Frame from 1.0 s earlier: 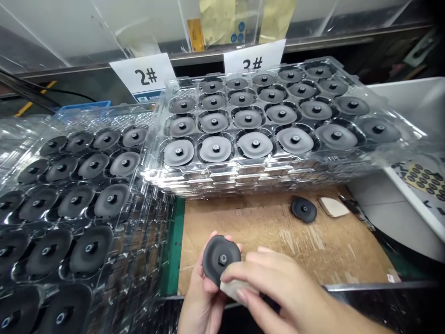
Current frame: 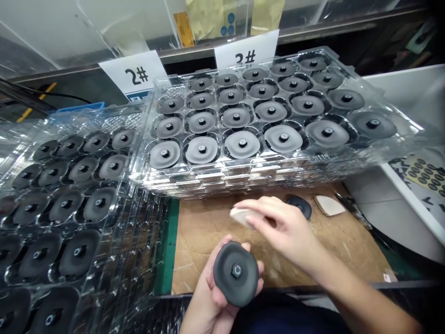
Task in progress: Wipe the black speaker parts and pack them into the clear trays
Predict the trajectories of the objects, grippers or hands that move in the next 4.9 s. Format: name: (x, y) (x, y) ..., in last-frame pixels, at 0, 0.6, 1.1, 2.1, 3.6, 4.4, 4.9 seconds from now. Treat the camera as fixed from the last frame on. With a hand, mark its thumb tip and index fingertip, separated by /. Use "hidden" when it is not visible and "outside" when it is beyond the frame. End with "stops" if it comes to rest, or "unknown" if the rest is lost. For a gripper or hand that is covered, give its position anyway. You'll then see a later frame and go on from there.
black oval speaker part: (236, 273) (229, 254) (223, 251) (213, 245) (214, 256) (216, 248) (221, 263)
white wedge sponge: (243, 216) (262, 233) (216, 294) (258, 233) (230, 253) (242, 260) (218, 278)
left hand: (220, 286)/(229, 238) (213, 266)/(222, 233) unknown
right hand: (248, 229)/(235, 224) (260, 244)/(248, 229) (234, 283)/(214, 274) (258, 242)/(252, 227) (239, 263)/(227, 261) (247, 251)/(240, 248) (234, 283)/(219, 289)

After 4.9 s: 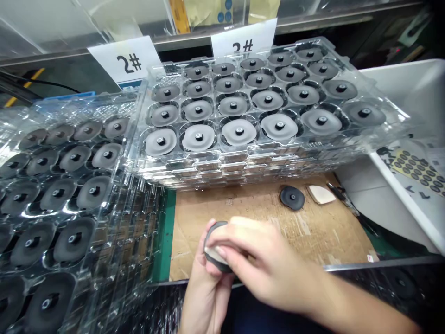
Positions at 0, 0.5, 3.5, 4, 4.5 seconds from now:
black oval speaker part: (218, 247) hidden hidden (228, 260) (234, 255)
white wedge sponge: (216, 254) (229, 277) hidden (253, 256) (228, 282)
right hand: (230, 262)/(216, 268) (238, 281)/(223, 287) (276, 300)/(257, 300) (255, 250)/(247, 248) (253, 285)/(231, 280)

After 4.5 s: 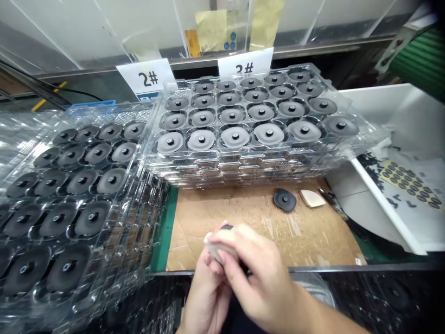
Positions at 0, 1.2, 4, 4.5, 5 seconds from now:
black oval speaker part: (225, 238) (224, 260) hidden hidden hidden
white wedge sponge: (217, 248) (248, 231) (246, 228) stops
left hand: (216, 253)/(216, 224) (196, 259)/(222, 237) unknown
right hand: (236, 251)/(219, 245) (257, 231)/(249, 223) (277, 256)/(263, 249) (417, 215)/(407, 204) outside

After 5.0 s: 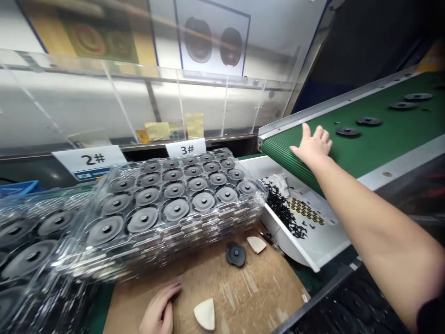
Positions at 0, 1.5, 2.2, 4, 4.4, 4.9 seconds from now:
white wedge sponge: (205, 314) (205, 314) (204, 317) (184, 285) outside hidden
left hand: (172, 302)/(180, 291) outside outside/(144, 323) outside/(170, 330) outside/(162, 320) outside/(170, 328)
right hand: (303, 132)/(304, 129) outside/(197, 304) (205, 323)/(196, 305) (188, 294)/(176, 296) (203, 333)/(194, 330) outside

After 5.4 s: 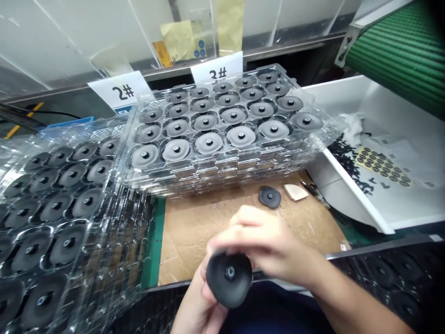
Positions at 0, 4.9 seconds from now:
black oval speaker part: (229, 276) (212, 262)
left hand: (220, 274)/(225, 242) (184, 275)/(208, 234)
right hand: (236, 244)/(216, 248) (246, 238)/(239, 236)

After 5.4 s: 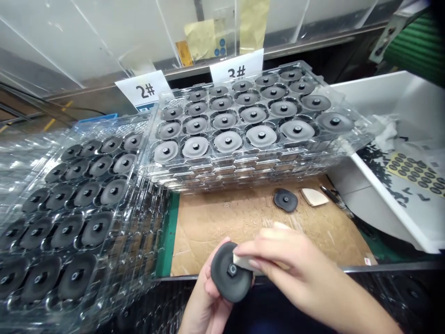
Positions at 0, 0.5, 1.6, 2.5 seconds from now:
white wedge sponge: (244, 261) (245, 230) (219, 276) (206, 241)
black oval speaker part: (232, 271) (221, 271) (217, 256) (213, 275)
left hand: (208, 278)/(226, 242) (191, 276)/(218, 240) (209, 265)/(214, 238) (189, 289)/(210, 243)
right hand: (248, 263)/(230, 262) (247, 228)/(240, 222) (219, 273)/(199, 267) (220, 236)/(203, 245)

